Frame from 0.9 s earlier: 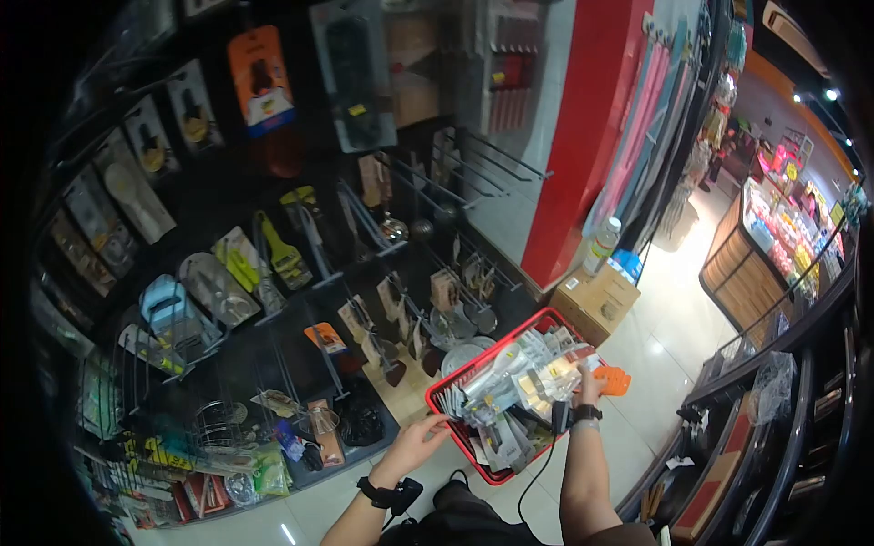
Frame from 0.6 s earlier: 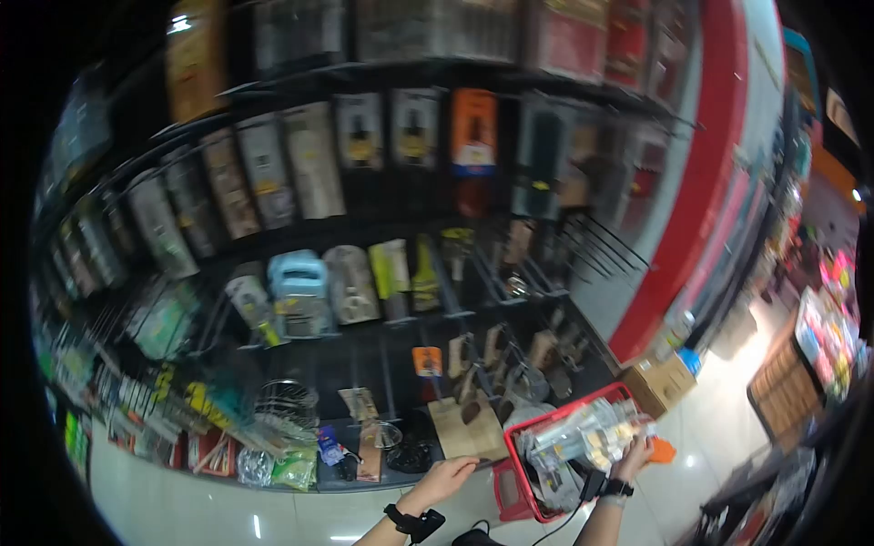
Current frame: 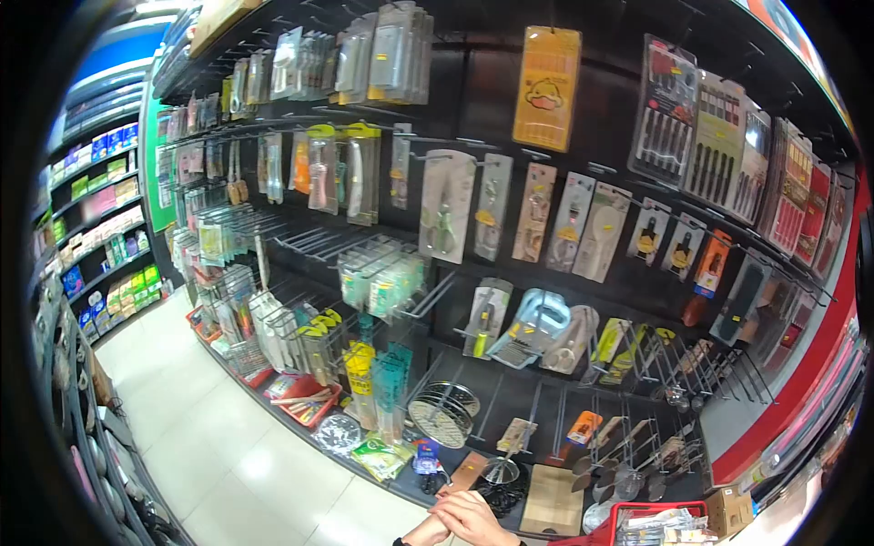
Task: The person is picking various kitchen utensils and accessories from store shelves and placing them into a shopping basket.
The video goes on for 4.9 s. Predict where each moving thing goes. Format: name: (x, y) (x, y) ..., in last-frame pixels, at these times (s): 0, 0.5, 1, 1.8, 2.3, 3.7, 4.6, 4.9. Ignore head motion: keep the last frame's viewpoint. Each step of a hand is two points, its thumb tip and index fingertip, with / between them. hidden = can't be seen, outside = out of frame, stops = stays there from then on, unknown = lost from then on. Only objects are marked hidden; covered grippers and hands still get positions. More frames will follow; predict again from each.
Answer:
left hand: (456, 504)/(458, 507) (364, 498)/(376, 491) (281, 427)/(285, 431) (236, 345)/(245, 348) (185, 327)/(188, 326) (182, 268)/(184, 270) (176, 258)/(178, 260) (175, 257)/(178, 258)
right hand: (442, 516)/(439, 510) (383, 475)/(378, 474) (349, 383)/(356, 388) (227, 352)/(228, 354) (190, 310)/(190, 311) (229, 225)/(246, 215) (218, 223)/(222, 223) (208, 224)/(210, 226)

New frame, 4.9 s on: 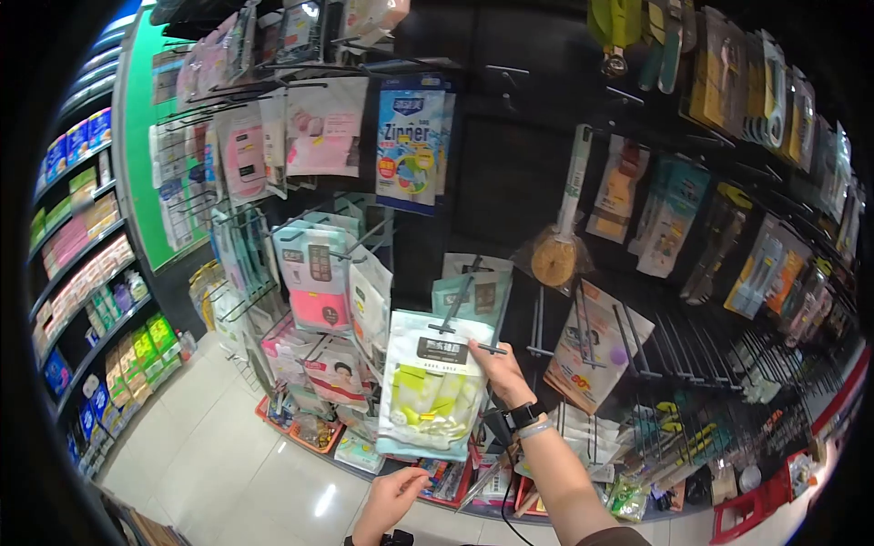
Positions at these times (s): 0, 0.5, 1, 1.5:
bunch of white and green plastic packets: (433, 384) (431, 444) (644, 541) hidden
left hand: (421, 478)/(423, 472) (420, 478)/(426, 477) (616, 544)/(614, 544) unknown
right hand: (466, 345)/(460, 343) (455, 443)/(455, 447) (688, 540)/(685, 533) unknown

